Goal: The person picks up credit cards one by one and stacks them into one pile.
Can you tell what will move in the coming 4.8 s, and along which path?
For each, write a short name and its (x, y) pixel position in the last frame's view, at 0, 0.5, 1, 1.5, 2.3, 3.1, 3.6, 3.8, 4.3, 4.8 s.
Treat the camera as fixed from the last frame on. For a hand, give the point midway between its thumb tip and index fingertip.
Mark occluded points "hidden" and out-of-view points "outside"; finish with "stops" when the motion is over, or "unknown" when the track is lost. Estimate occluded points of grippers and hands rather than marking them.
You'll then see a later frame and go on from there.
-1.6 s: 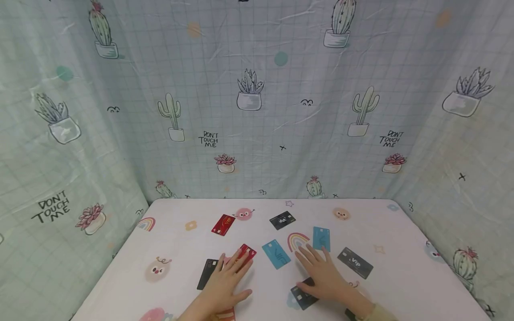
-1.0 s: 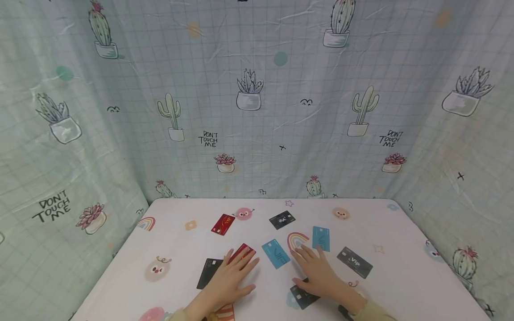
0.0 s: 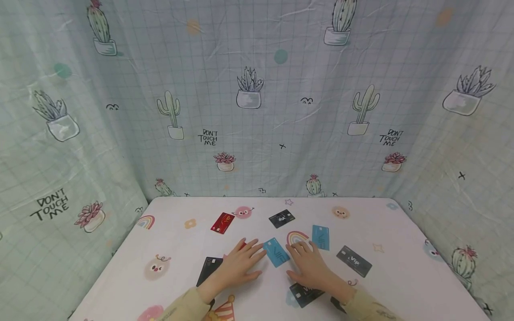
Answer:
left hand: (263, 263) (264, 260) (263, 255) (264, 252) (271, 251) stops

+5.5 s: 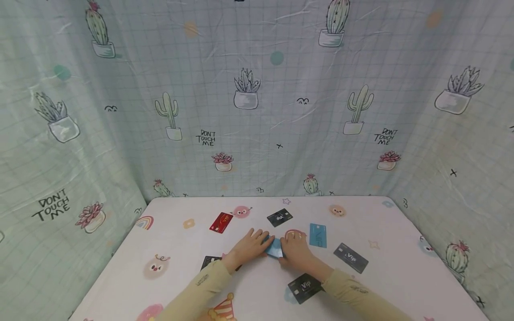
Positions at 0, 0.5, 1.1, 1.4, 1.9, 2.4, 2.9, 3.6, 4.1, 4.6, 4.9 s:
blue VIP card: (275, 248) (277, 247) (278, 246) (280, 246) (280, 253) (282, 258) stops
left hand: (270, 248) (269, 248) (271, 248) (272, 250) (272, 257) (273, 263) stops
right hand: (281, 251) (283, 250) (285, 247) (285, 248) (286, 253) (286, 258) stops

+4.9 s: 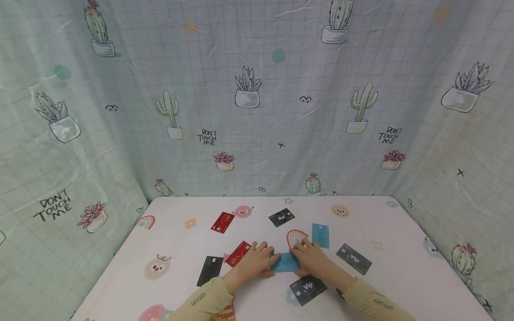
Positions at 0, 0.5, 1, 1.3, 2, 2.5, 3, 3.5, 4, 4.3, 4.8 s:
left hand: (277, 267) (277, 266) (277, 266) (277, 265) (276, 267) (281, 273) (289, 282) (294, 289) (298, 298) stops
right hand: (290, 262) (291, 262) (291, 263) (291, 264) (293, 265) (296, 267) (301, 274) (309, 284) stops

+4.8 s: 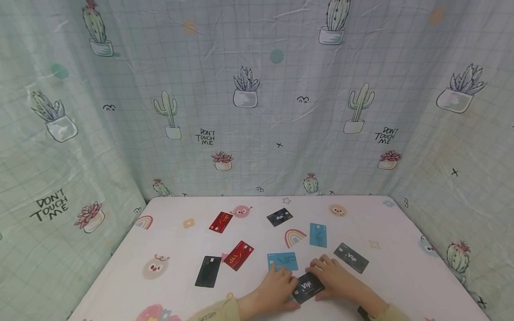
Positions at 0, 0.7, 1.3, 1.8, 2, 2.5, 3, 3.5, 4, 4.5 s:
left hand: (298, 295) (300, 295) (301, 295) (301, 294) (301, 294) (302, 293) (299, 293) (294, 293) (291, 291) (288, 288)

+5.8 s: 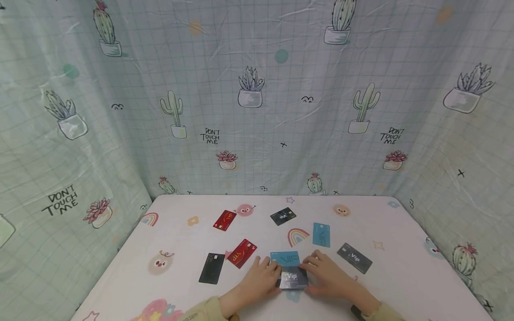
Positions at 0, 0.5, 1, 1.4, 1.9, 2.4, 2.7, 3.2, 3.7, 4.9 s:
black VIP card: (292, 277) (290, 274) (288, 268) (287, 265) (287, 261) stops
left hand: (280, 280) (279, 277) (278, 271) (277, 267) stops
right hand: (299, 279) (298, 275) (296, 271) (295, 266) (294, 263) stops

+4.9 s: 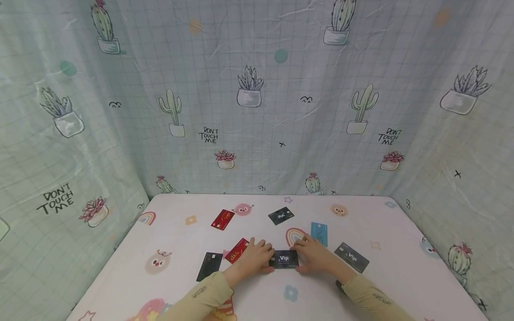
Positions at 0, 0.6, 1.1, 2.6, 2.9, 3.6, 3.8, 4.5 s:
left hand: (273, 263) (274, 262) (274, 262) (272, 252) (270, 244) (267, 228) (266, 225) (274, 222)
right hand: (292, 260) (292, 260) (292, 260) (291, 249) (294, 241) (294, 226) (293, 224) (287, 217)

